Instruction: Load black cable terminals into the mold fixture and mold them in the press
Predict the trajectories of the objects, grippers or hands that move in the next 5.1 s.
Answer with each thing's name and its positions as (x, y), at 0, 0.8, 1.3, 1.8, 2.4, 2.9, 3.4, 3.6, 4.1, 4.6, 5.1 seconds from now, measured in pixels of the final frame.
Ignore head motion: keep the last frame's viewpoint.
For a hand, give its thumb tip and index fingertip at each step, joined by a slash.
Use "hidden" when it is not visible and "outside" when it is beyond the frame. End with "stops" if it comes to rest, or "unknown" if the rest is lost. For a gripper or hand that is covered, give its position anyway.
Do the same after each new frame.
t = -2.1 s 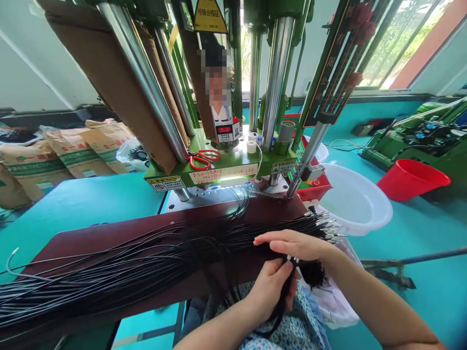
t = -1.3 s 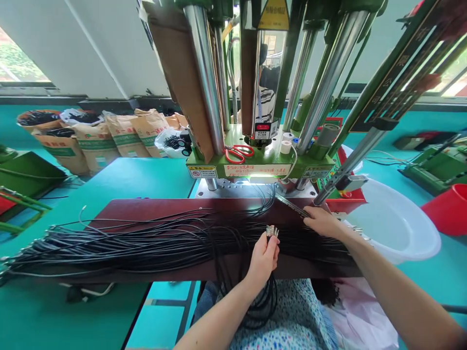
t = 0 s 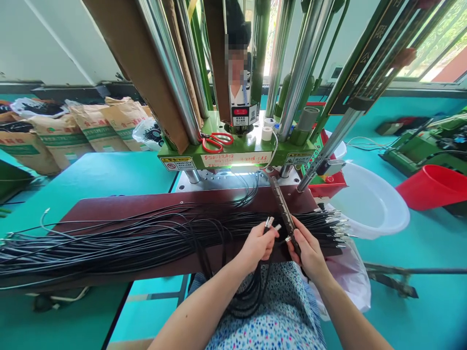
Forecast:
black cable bunch with metal terminals: (264, 257) (266, 258) (269, 255) (268, 255) (262, 250) (264, 252) (262, 252) (260, 250) (263, 251) (262, 250) (262, 245)
slotted metal fixture bar: (285, 211) (276, 213) (279, 214) (277, 216) (280, 215) (276, 218) (271, 219) stops
left hand: (280, 226)/(275, 234) (283, 229)/(278, 240) (276, 225)/(271, 233) (273, 227)/(270, 234) (257, 215)/(258, 224) (272, 219)/(263, 229) (268, 220)/(262, 230) (259, 213)/(259, 231) (264, 214)/(256, 236) (262, 213)/(256, 234) (259, 210)/(245, 230)
right hand: (294, 229)/(289, 216) (287, 235)/(283, 219) (291, 232)/(285, 219) (289, 233)/(282, 221) (291, 231)/(285, 220) (289, 234)/(281, 222) (286, 237)/(279, 223) (288, 236)/(280, 223) stops

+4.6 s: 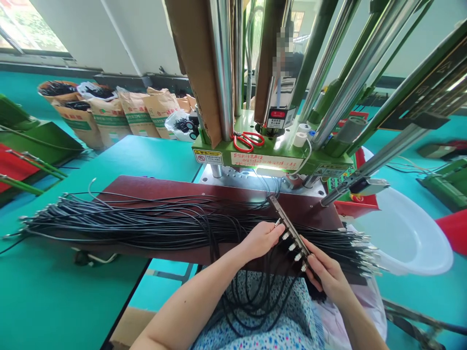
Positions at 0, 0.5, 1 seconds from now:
left hand: (285, 223)/(275, 242) (284, 218)/(265, 236) (286, 231)/(274, 238)

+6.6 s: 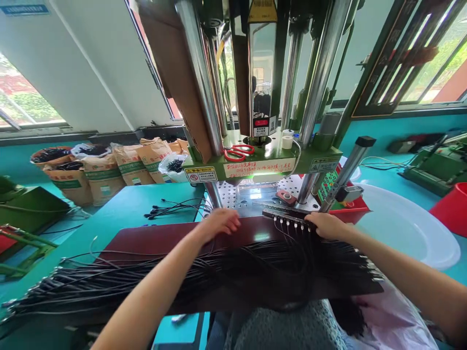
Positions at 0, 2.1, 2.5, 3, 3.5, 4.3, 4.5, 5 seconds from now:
black cable bunch with metal terminals: (298, 248) (268, 209) stops
slotted metal fixture bar: (290, 219) (266, 190) (267, 189) hidden hidden hidden hidden hidden
left hand: (235, 214)/(236, 219) (253, 193)/(250, 189) (246, 193)/(247, 188) (247, 192)/(247, 187) (257, 190)/(251, 187) (259, 186)/(257, 185) (260, 189)/(259, 189) (257, 184)/(259, 186)
right hand: (321, 227)/(309, 224) (269, 181)/(271, 180) (271, 189)/(275, 195) (275, 187)/(271, 186) (268, 189)/(269, 187) (260, 184)/(261, 181) (262, 187)/(261, 185) (261, 184)/(261, 186)

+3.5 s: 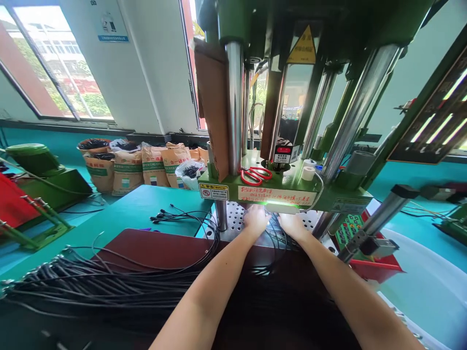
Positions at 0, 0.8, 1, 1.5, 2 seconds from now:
left hand: (265, 215)/(260, 210) (269, 212)/(267, 210) stops
right hand: (277, 216)/(279, 213) (270, 209)/(271, 205) (271, 213)/(271, 210) (271, 210)/(270, 211) (271, 215)/(271, 216)

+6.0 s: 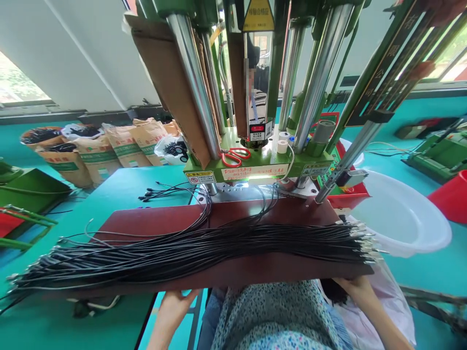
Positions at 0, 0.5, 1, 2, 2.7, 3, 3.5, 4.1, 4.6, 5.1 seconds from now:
slotted metal fixture bar: (293, 195) (293, 195) (293, 195) (293, 195) (293, 195) (293, 195) (293, 195) (293, 195) (294, 203) (311, 226)
black cable bunch with metal terminals: hidden hidden hidden (351, 247) (367, 244) (371, 250) (310, 269) (289, 268) (275, 261) (294, 271)
left hand: (198, 284)/(192, 282) (277, 260)/(275, 240) (280, 216)/(278, 214) (315, 268)/(314, 267) (322, 226)/(318, 237) (338, 240)/(339, 239) (318, 264)/(317, 270) (302, 245)/(299, 255) (286, 233)/(284, 240) (319, 247)/(307, 253)
right hand: (333, 271)/(334, 267) (341, 274)/(341, 269) (337, 324)/(317, 286) (361, 226)/(341, 218) (383, 226)/(371, 210) (382, 235)/(366, 233) (304, 250)/(288, 243) (287, 221)/(272, 212) (302, 213)/(298, 211) (326, 243)/(313, 231)

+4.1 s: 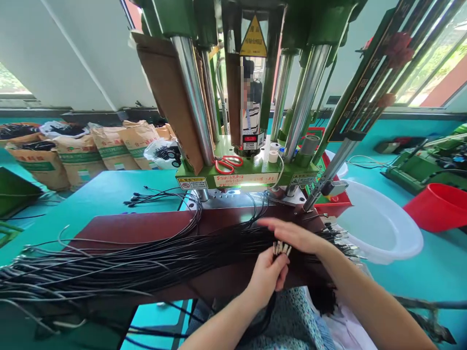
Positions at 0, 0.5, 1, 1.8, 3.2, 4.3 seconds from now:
slotted metal fixture bar: (283, 203) (283, 210) (298, 233) (294, 228) stops
black cable bunch with metal terminals: (276, 274) (263, 268) (281, 278) (283, 277) (275, 271) (276, 264)
left hand: (288, 251)/(286, 262) (274, 239)/(272, 247) (305, 253)/(294, 260) (303, 254)/(293, 261) (280, 236)/(278, 242) (273, 226)/(269, 233)
right hand: (275, 227)/(261, 219) (290, 221)/(286, 219) (312, 249)/(300, 238) (307, 254)/(300, 238) stops

